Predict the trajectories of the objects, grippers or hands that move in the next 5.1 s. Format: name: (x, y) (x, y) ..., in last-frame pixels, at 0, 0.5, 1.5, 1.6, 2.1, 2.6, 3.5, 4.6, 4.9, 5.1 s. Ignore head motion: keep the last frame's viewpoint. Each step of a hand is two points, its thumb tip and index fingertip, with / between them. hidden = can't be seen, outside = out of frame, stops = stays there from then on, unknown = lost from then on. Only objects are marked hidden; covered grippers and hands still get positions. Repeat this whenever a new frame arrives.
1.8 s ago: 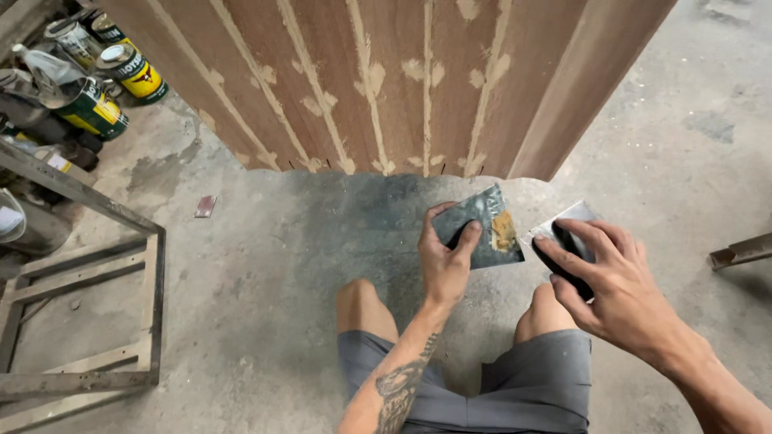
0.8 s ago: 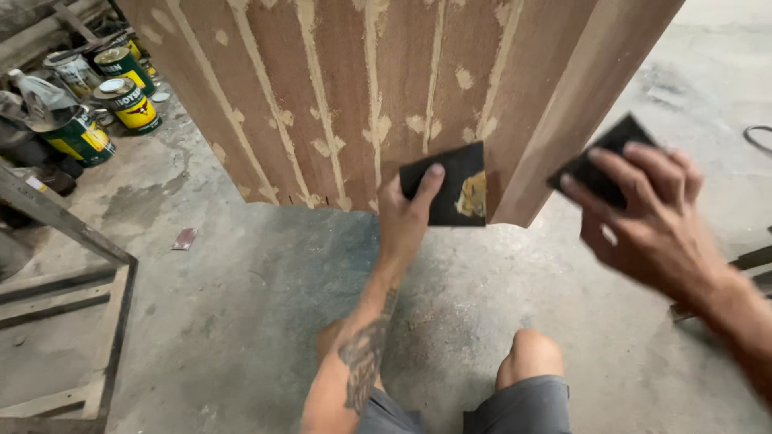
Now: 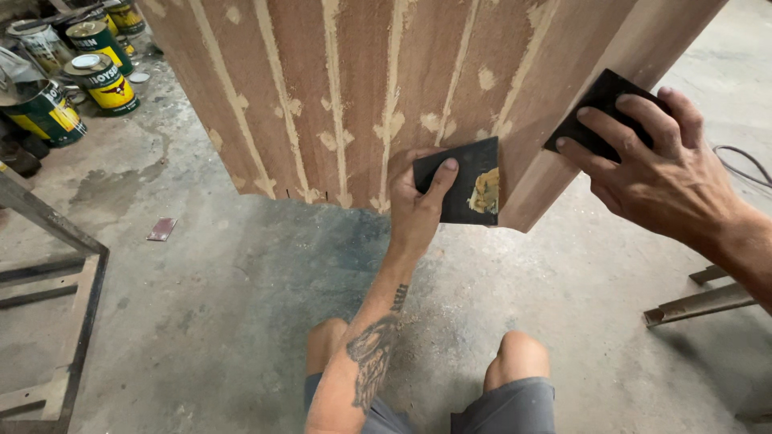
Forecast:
dark scraper blade with putty blob: (462, 183) (461, 182) (461, 182) (460, 181) (461, 181) (461, 181) (465, 183) (533, 162) (523, 163) (520, 163)
dark scraper with black grip: (603, 121) (612, 112) (633, 88) (630, 81) (642, 94) (612, 124) (692, 135) (719, 22) (685, 5) (686, 9)
left hand: (451, 164)/(450, 158) (449, 164)/(448, 156) (450, 163)/(449, 158) (449, 164)/(448, 156) (451, 163)/(448, 158) (449, 164)/(448, 157) (454, 161)/(445, 161) (538, 129)/(517, 137) (523, 127)/(506, 124) (521, 129)/(507, 131)
right hand: (595, 151)/(566, 141) (600, 152)/(572, 136) (612, 137)/(587, 118) (605, 132)/(583, 110) (623, 145)/(589, 117) (588, 169)/(562, 131) (641, 181)/(652, 130) (692, 89)/(652, 54) (663, 74)/(628, 43) (663, 75)/(630, 46)

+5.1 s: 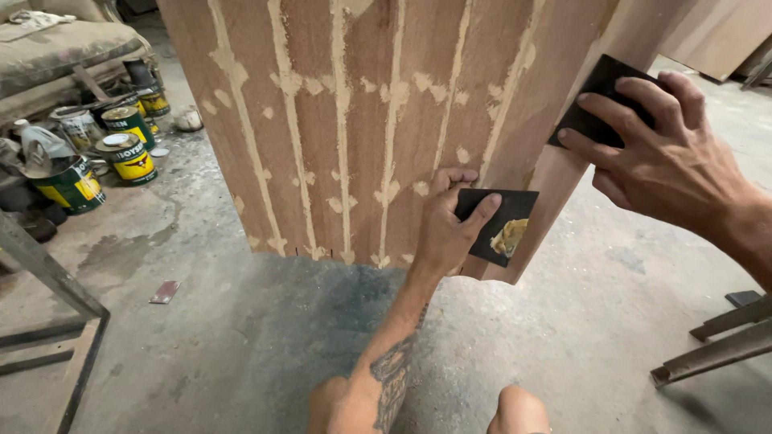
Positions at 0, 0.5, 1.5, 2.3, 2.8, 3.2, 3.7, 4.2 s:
dark scraper with black grip: (603, 111) (610, 100) (624, 78) (630, 48) (636, 36) (646, 31) (662, 28) (656, 45)
right hand: (598, 155)/(568, 136) (599, 145)/(570, 129) (610, 134)/(584, 107) (615, 98)/(592, 85) (621, 92)/(599, 75) (639, 77)/(615, 63) (649, 57)/(629, 40) (616, 103)/(598, 63)

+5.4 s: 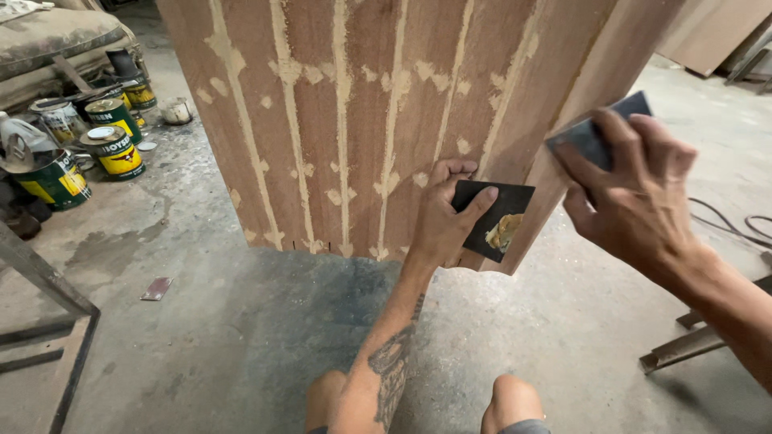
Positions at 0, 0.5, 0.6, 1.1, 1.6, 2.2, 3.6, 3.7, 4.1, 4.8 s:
dark scraper blade with putty blob: (493, 217) (479, 250) (478, 253) (482, 263) (479, 236) (475, 235) (475, 237) (475, 236) (474, 237) (460, 300)
dark scraper with black grip: (601, 136) (558, 278) (554, 281) (539, 280) (599, 183) (600, 118) (593, 140) (602, 127) (578, 166) (563, 230)
left hand: (492, 188)/(481, 181) (467, 238)/(467, 231) (466, 242)/(465, 236) (476, 249)/(475, 242) (469, 214)/(470, 206) (466, 211)/(465, 204) (467, 213)/(466, 206) (466, 212)/(466, 205) (464, 213)/(466, 206) (456, 279)/(458, 276)
right hand: (578, 186)/(560, 149) (548, 312)/(530, 274) (542, 313)/(526, 274) (529, 310)/(510, 275) (587, 217)/(564, 190) (576, 155)/(558, 139) (590, 186)/(556, 159) (587, 173)/(561, 146) (560, 201)/(536, 171) (557, 256)/(529, 237)

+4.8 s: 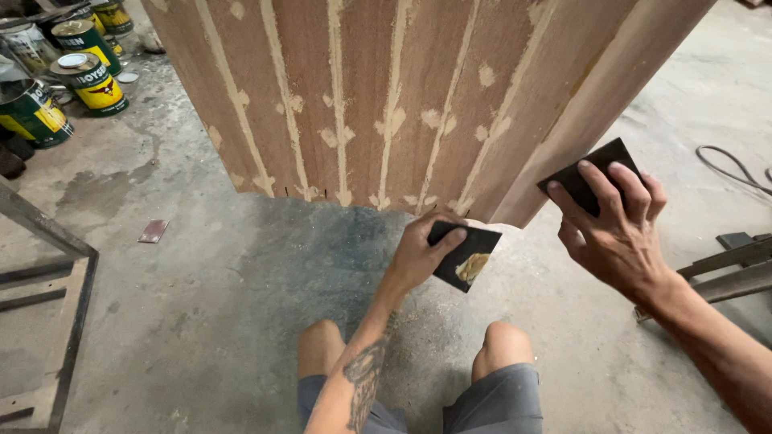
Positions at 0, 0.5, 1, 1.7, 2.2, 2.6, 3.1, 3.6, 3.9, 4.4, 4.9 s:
dark scraper blade with putty blob: (466, 254) (475, 238) (473, 239) (472, 239) (472, 239) (471, 240) (499, 280) (498, 294) (472, 310) (427, 320) (407, 332)
dark scraper with black grip: (591, 181) (588, 143) (586, 139) (578, 157) (592, 150) (569, 176) (586, 265) (588, 314) (563, 306) (485, 270) (468, 253)
left hand: (463, 233)/(465, 229) (469, 212)/(469, 201) (468, 213)/(470, 202) (469, 213)/(471, 212) (467, 213)/(470, 207) (467, 215)/(469, 210) (504, 271)/(503, 265) (505, 285)/(506, 274) (474, 291)/(468, 289) (429, 298)/(427, 295) (406, 308)/(404, 307)
right hand: (579, 210)/(550, 188) (578, 169)/(549, 156) (576, 174)/(549, 156) (569, 191)/(541, 173) (576, 187)/(549, 160) (553, 209)/(532, 181) (559, 287)/(559, 255) (565, 328)/(565, 304) (543, 317)/(544, 295) (474, 286)/(511, 238) (457, 270)/(499, 223)

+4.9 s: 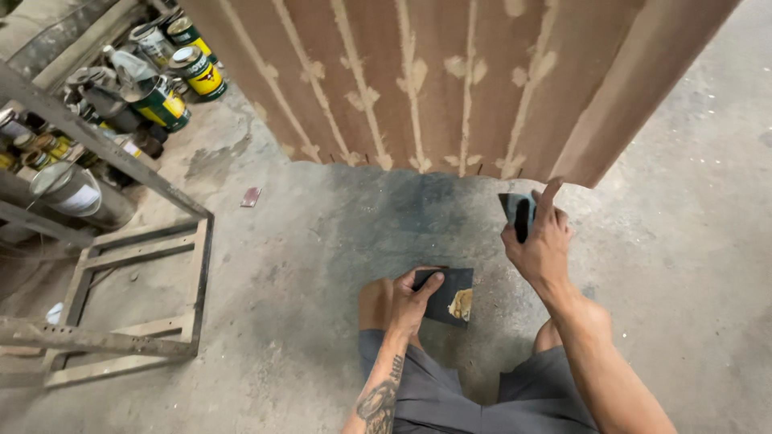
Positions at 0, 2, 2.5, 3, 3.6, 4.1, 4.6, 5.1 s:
dark scraper blade with putty blob: (446, 295) (541, 231) (490, 242) (462, 246) (422, 251) (429, 250) (437, 256) (436, 269)
dark scraper with black grip: (519, 215) hidden hidden (556, 266) (472, 273) (474, 279) (488, 265) (478, 269)
left hand: (446, 272)/(444, 270) (533, 208)/(529, 211) (482, 225)/(485, 219) unknown

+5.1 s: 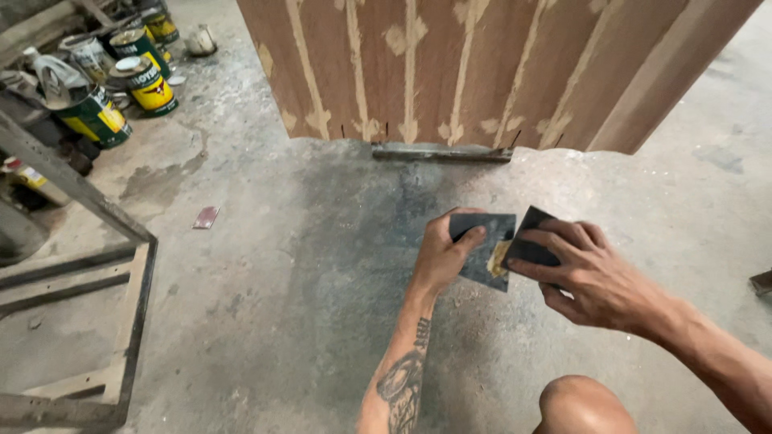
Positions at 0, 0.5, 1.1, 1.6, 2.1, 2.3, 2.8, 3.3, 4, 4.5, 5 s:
dark scraper with black grip: (537, 242) (565, 221) (587, 123) (585, 129) (596, 113) (594, 103) (603, 92) (612, 79) (630, 54) (642, 34) (655, 32)
right hand: (546, 284)/(510, 266) (574, 257)/(535, 241) (587, 155)/(556, 142) (583, 163)/(556, 150) (591, 153)/(564, 137) (589, 142)/(564, 128) (597, 137)/(575, 120) (600, 128)/(579, 110) (621, 110)/(594, 89) (632, 94)/(604, 73) (626, 92)/(607, 64)

